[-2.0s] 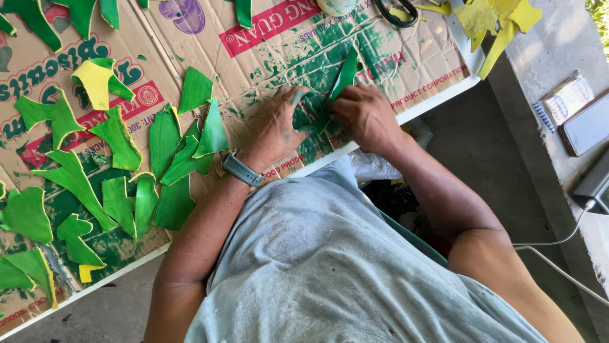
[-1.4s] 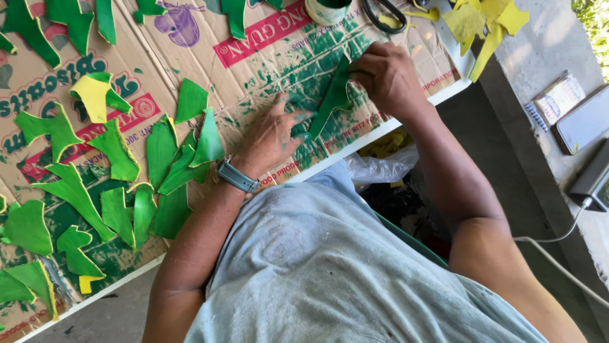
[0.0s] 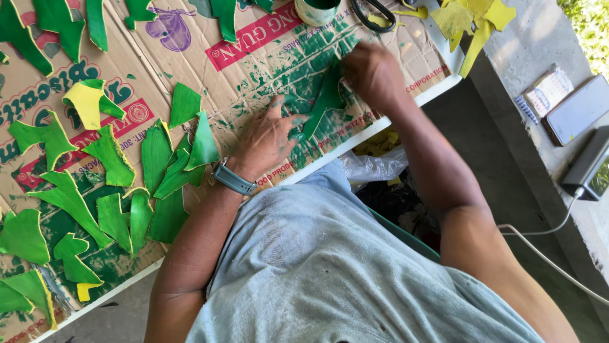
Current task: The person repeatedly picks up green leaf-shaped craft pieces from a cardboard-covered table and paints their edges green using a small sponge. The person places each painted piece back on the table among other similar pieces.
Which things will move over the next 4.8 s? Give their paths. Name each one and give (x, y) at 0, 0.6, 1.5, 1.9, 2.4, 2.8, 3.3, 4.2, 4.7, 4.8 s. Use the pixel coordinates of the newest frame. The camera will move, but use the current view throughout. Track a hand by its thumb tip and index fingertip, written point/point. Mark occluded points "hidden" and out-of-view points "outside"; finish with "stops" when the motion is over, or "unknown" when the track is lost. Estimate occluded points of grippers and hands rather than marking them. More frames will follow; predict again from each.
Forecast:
small paint-soaked green sponge: (341, 67) (347, 61) (366, 119) (322, 126) (320, 113) (330, 99) (314, 132) (358, 44) (370, 35) (365, 40)
long narrow green craft piece: (327, 96) (329, 95) (330, 96) (331, 91) (329, 86) (324, 96) (326, 91) (316, 95) (184, 36) (172, 33)
left hand: (295, 141)/(304, 115) (298, 141)/(304, 104) (301, 147)/(297, 118) (302, 136)/(294, 94) (300, 138)/(288, 94) (297, 139)/(285, 98) (295, 140)/(285, 99) (307, 130)/(295, 118) (191, 66)/(173, 60) (178, 63)/(159, 60)
right hand: (340, 68)/(339, 69) (351, 62)/(352, 60) (365, 133)/(357, 123) (330, 132)/(327, 125) (329, 120)/(322, 116) (335, 95)/(335, 90) (322, 138)/(321, 132) (359, 53)/(361, 44) (373, 46)/(375, 40) (366, 50)/(370, 43)

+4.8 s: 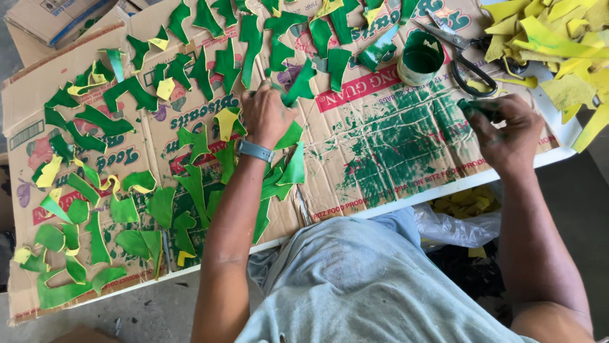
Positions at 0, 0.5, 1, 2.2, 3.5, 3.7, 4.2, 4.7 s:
small paint-soaked green sponge: (472, 107) (450, 123) (436, 119) (454, 56) (381, 147) (386, 144) (405, 136) (382, 148)
long narrow green craft piece: (301, 84) (304, 70) (310, 87) stops
triangular green craft piece: (290, 135) (290, 135) (290, 132) (382, 151) (381, 141) (381, 153) (384, 151) (377, 151)
left hand: (295, 106)/(283, 102) (301, 97)/(288, 92) (284, 142)/(273, 138) (372, 143)/(369, 124) (359, 167)/(353, 127) (359, 165)/(355, 127) (357, 168)/(354, 134) (359, 166)/(357, 134)
right hand: (472, 116)/(477, 110) (449, 130)/(451, 119) (438, 122)/(441, 118) (468, 62)/(467, 54) (387, 152)/(388, 148) (388, 146)/(389, 142) (404, 145)/(404, 141) (381, 151)/(383, 147)

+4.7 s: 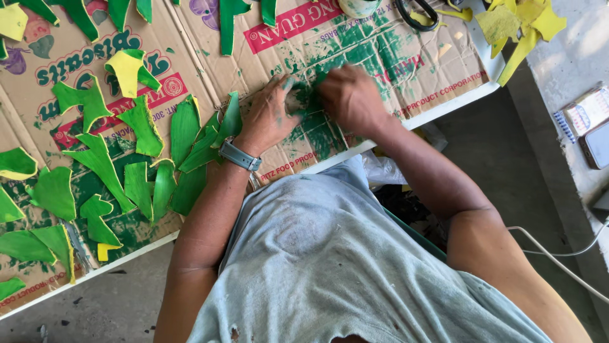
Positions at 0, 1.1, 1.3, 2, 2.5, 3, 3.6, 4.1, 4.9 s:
small paint-soaked green sponge: (319, 93) (321, 106) (336, 71) (343, 65) (351, 37) (361, 66) (348, 68) (345, 66) (357, 58)
triangular green craft piece: (315, 97) (320, 91) (322, 94) (320, 94) (320, 93) (315, 96) (310, 100) (315, 108) (183, 25)
left hand: (297, 116)/(291, 79) (296, 114)/(289, 69) (295, 113)/(290, 70) (289, 104)/(291, 67) (295, 111)/(288, 66) (302, 124)/(293, 113) (289, 124)/(285, 113) (284, 119)/(282, 108) (166, 37)/(160, 20)
right hand: (318, 97)/(320, 92) (324, 107)/(322, 100) (333, 80)/(331, 73) (338, 73)/(338, 70) (352, 41)/(354, 34) (362, 71)/(366, 65) (350, 74)/(353, 69) (348, 72)/(352, 68) (358, 61)/(362, 59)

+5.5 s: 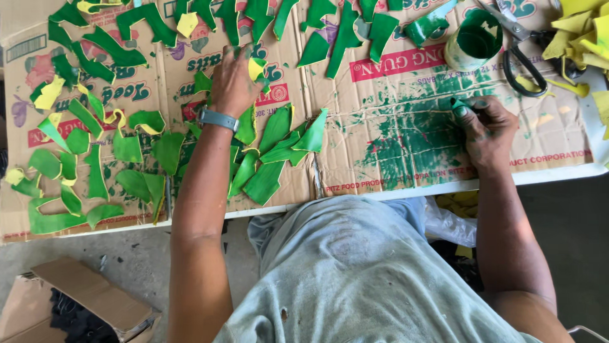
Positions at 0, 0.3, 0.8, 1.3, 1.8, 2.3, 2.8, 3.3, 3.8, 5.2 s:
small paint-soaked green sponge: (460, 108) (458, 111) (474, 30) (484, 70) (422, 118) (400, 146) (421, 185) (413, 132) (452, 86) (421, 173)
green craft piece with yellow-backed flap: (255, 69) (245, 65) (422, 143) (415, 131) (413, 135) (410, 134) (415, 135) (412, 135) (416, 133) (417, 131)
left hand: (259, 85)/(246, 50) (250, 80)/(238, 68) (409, 158)/(420, 138) (396, 155)/(405, 112) (392, 160)/(397, 113) (378, 160)/(394, 121) (384, 157)/(397, 114) (386, 155)/(396, 109) (387, 154)/(392, 108) (382, 149)/(399, 109)
right hand: (460, 110)/(466, 110) (462, 115)/(465, 113) (472, 37)/(477, 21) (500, 82)/(504, 73) (423, 123)/(423, 116) (405, 153)/(407, 145) (424, 192)/(421, 185) (413, 138)/(415, 131) (455, 94)/(456, 87) (420, 179)/(420, 171)

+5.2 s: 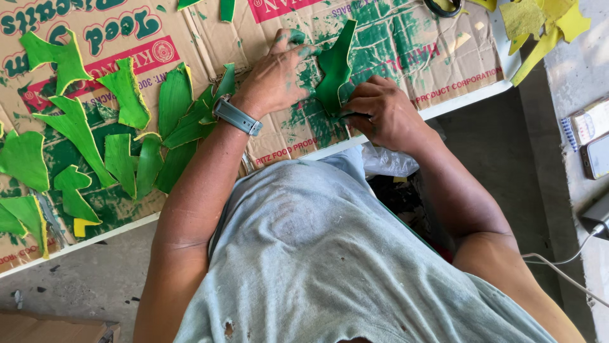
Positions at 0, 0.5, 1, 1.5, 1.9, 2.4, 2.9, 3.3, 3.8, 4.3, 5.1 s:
small paint-soaked green sponge: (346, 114) (359, 87) (348, 98) (361, 20) (347, 91) (336, 106) (400, 44) (378, 49) (376, 47) (382, 40) (379, 40)
green craft piece with yellow-backed flap: (334, 69) (334, 72) (336, 70) (336, 72) (332, 73) (332, 67) (327, 91) (310, 99) (310, 71) (148, 15) (143, 6)
left hand: (304, 95)/(312, 44) (304, 97)/(310, 45) (303, 95)/(315, 45) (306, 98)/(315, 47) (301, 96)/(309, 46) (300, 97)/(309, 48) (296, 91)/(300, 50) (276, 93)/(286, 66) (270, 69)/(275, 54) (102, 15)/outside (72, 54)/(19, 13)
right hand: (346, 120)/(344, 112) (358, 89)/(360, 88) (348, 103)/(348, 103) (367, 28)/(363, 25) (351, 94)/(351, 86) (336, 108)/(341, 106) (400, 47)/(404, 39) (380, 53)/(385, 47) (380, 50)/(384, 49) (382, 42)/(384, 44) (384, 46)/(386, 45)

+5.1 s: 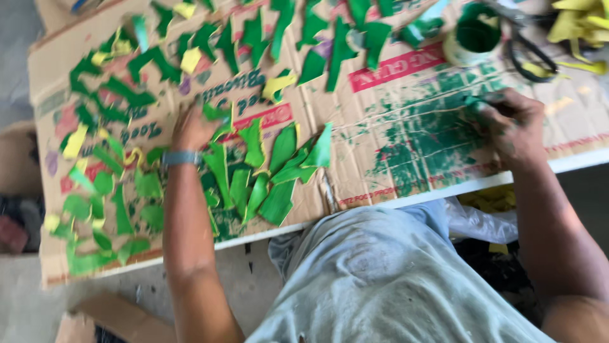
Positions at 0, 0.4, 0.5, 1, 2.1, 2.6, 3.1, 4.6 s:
small paint-soaked green sponge: (474, 104) (500, 15) (478, 17) hidden (418, 129) (396, 143) (453, 145) (422, 156)
three-pronged green craft piece: (219, 116) (214, 112) (316, 144) (417, 141) (420, 150) (413, 128) (422, 144) (419, 150)
left hand: (224, 118)/(203, 94) (228, 115)/(213, 101) (310, 147)/(308, 131) (380, 142)/(378, 117) (388, 157)/(387, 142) (380, 154)/(380, 141) (383, 156)/(382, 144) (381, 156)/(380, 139)
right hand: (480, 109)/(482, 108) (505, 35)/(515, 21) (476, 30)/(483, 13) (520, 57)/(521, 49) (421, 132)/(419, 123) (410, 157)/(409, 152) (459, 153)/(458, 148) (428, 166)/(436, 165)

